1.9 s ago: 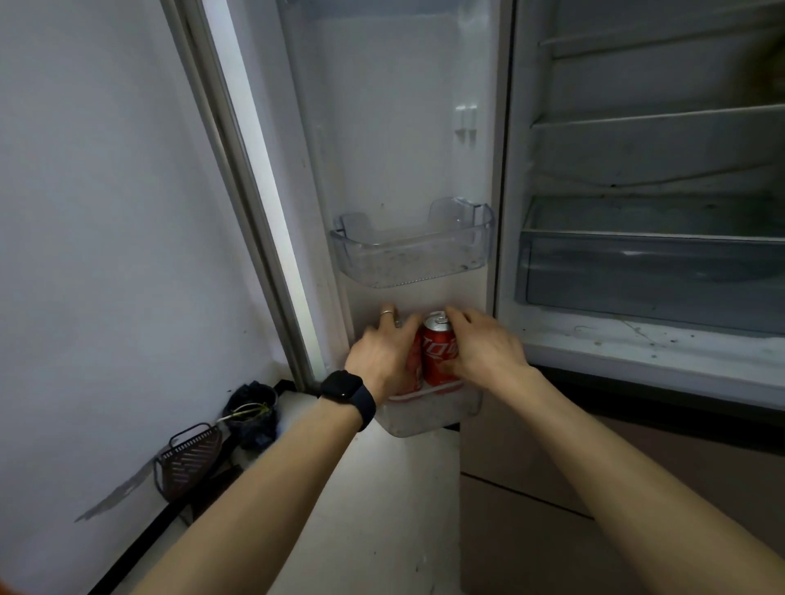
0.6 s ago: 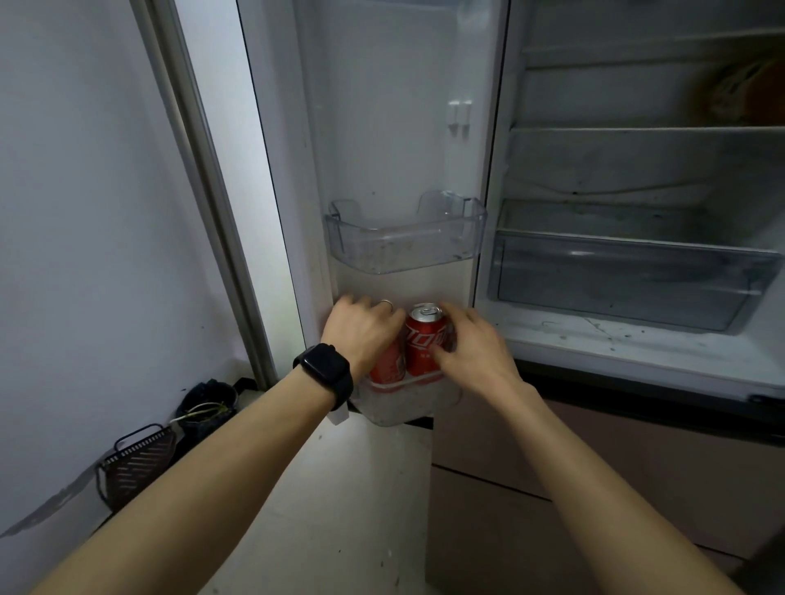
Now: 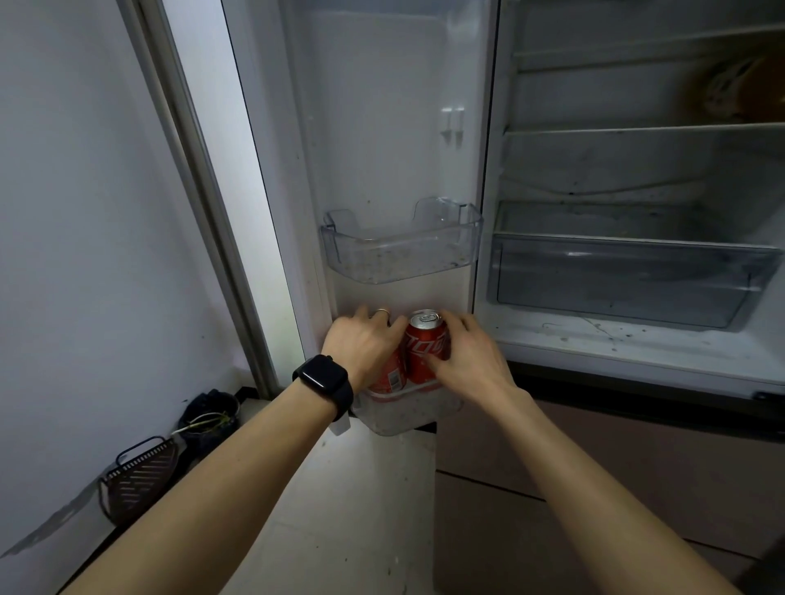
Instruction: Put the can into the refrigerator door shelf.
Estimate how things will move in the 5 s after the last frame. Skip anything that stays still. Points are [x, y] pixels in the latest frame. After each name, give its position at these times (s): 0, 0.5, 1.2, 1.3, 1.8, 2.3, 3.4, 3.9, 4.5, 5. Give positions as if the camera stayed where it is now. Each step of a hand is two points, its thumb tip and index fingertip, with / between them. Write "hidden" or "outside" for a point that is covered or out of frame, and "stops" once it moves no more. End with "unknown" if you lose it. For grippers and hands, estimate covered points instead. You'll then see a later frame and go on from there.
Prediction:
left hand: [393, 344]/[400, 310] [391, 353]/[404, 320] outside/[237, 545] outside unknown
right hand: [425, 353]/[436, 310] [432, 355]/[435, 319] [417, 592]/[395, 535] outside unknown

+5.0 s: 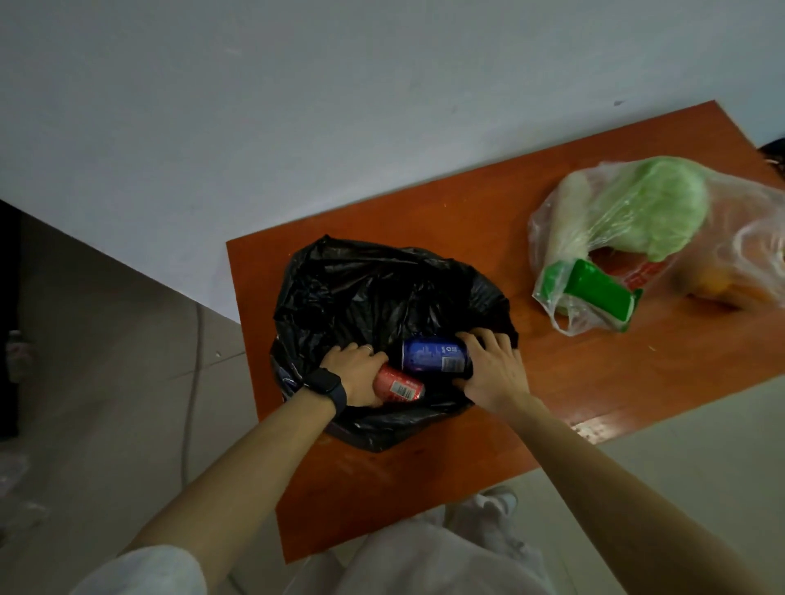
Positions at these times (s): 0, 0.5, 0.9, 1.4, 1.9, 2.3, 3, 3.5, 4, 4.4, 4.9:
red cola can: [397, 385] [395, 377] [392, 311] [659, 264] hidden hidden hidden hidden hidden hidden hidden
blue Pepsi can: [437, 357] [432, 354] [475, 324] outside hidden hidden hidden hidden hidden hidden hidden
left hand: [384, 400]/[383, 357] [384, 399]/[379, 353] [406, 332]/[386, 281] [669, 284]/[658, 203] unknown
right hand: [453, 381]/[462, 330] [445, 375]/[444, 326] [462, 359]/[484, 312] [709, 359]/outside unknown

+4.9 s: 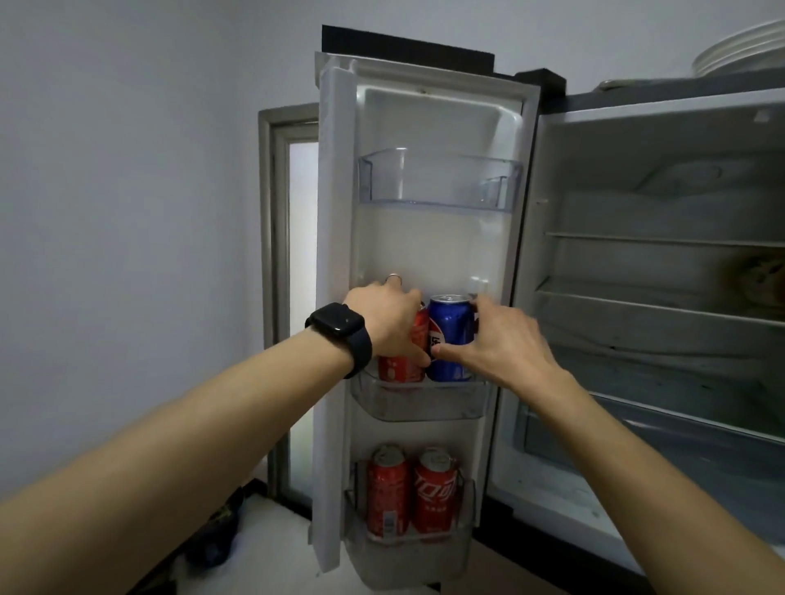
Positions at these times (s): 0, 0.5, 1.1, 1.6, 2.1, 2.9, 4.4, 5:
red cola can: [406, 343] [402, 342] [396, 342] [390, 344] [376, 366] [341, 389] [383, 340] [404, 340]
blue Pepsi can: [450, 337] [445, 337] [440, 337] [438, 338] [436, 358] [436, 358] [446, 337] [453, 336]
left hand: [428, 358]/[414, 302] [404, 344]/[415, 298] [400, 345]/[403, 304] [402, 335]/[407, 297] [367, 383]/[370, 341] outside/[286, 508] [380, 341]/[372, 300] [429, 336]/[408, 306]
right hand: [429, 347]/[468, 310] [438, 365]/[471, 336] [433, 356]/[472, 321] [435, 360]/[468, 331] [462, 425]/[473, 384] [407, 589]/[427, 503] [426, 346]/[472, 305] [428, 347]/[478, 313]

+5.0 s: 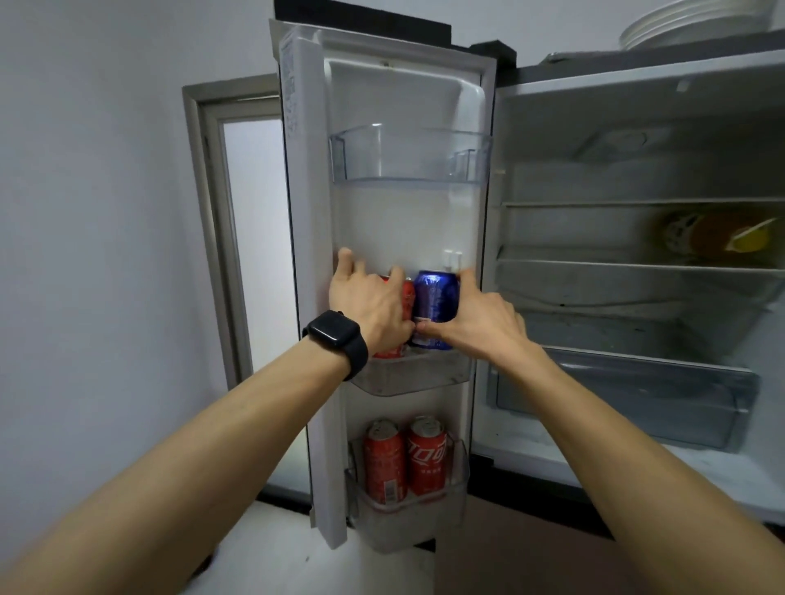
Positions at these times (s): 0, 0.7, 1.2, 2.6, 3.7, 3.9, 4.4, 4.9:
red cola can: [395, 317] [389, 320] [381, 324] hidden hidden hidden hidden hidden
right hand: [415, 322]/[456, 284] [421, 318]/[453, 274] [437, 328]/[456, 295] unknown

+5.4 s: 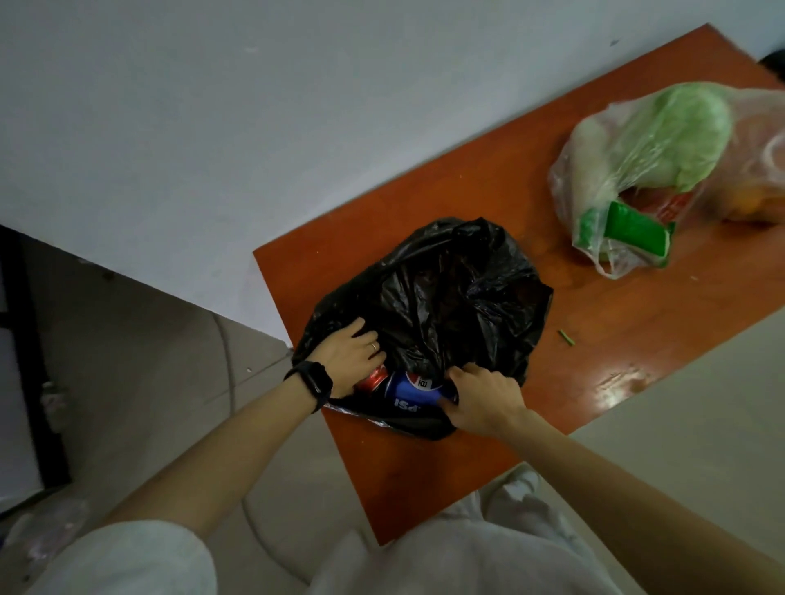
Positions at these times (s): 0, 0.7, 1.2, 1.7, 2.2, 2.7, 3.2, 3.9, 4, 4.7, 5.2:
red cola can: [370, 377] [389, 355] [406, 350] [405, 349] [607, 249] hidden hidden hidden hidden hidden hidden
blue Pepsi can: [418, 393] [424, 397] [466, 364] [455, 365] outside hidden hidden hidden hidden hidden hidden
left hand: [354, 379]/[382, 344] [389, 374]/[388, 325] [415, 371]/[400, 325] [410, 370]/[402, 324] [618, 279]/[598, 192] unknown
right hand: [436, 399]/[449, 374] [421, 416]/[441, 392] [452, 383]/[465, 330] [452, 384]/[458, 343] outside/[709, 278] unknown

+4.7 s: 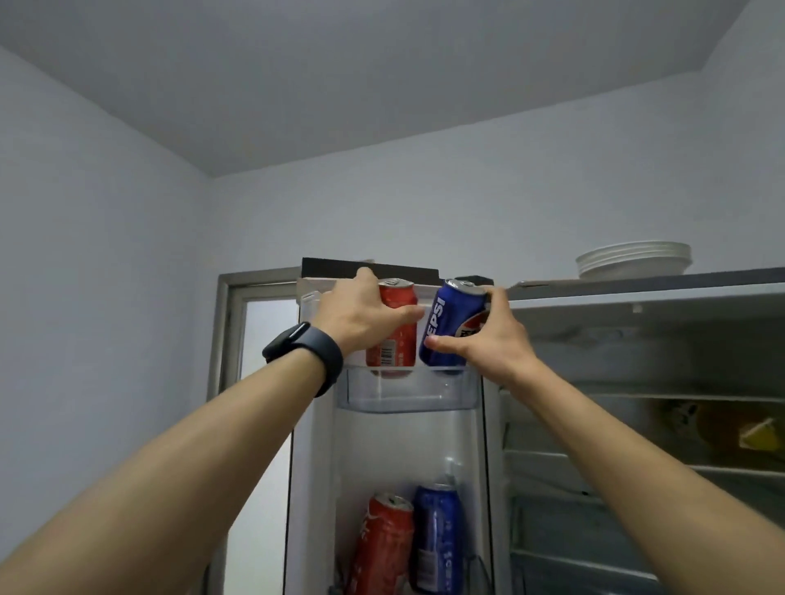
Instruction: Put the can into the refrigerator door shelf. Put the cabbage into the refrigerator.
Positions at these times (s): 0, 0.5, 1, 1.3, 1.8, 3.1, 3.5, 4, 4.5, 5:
red cola can: [392, 328] [384, 355] [389, 354] [395, 357] [383, 383] hidden hidden hidden hidden hidden
blue Pepsi can: [454, 325] [427, 353] [430, 353] [430, 355] [434, 385] hidden hidden hidden hidden hidden
left hand: [427, 305]/[385, 294] [415, 341]/[378, 309] [407, 361]/[387, 316] [407, 336]/[390, 306] outside/[260, 558] unknown
right hand: [426, 342]/[470, 297] [413, 366]/[438, 327] [424, 363]/[443, 323] [447, 343]/[453, 332] outside/[392, 587] unknown

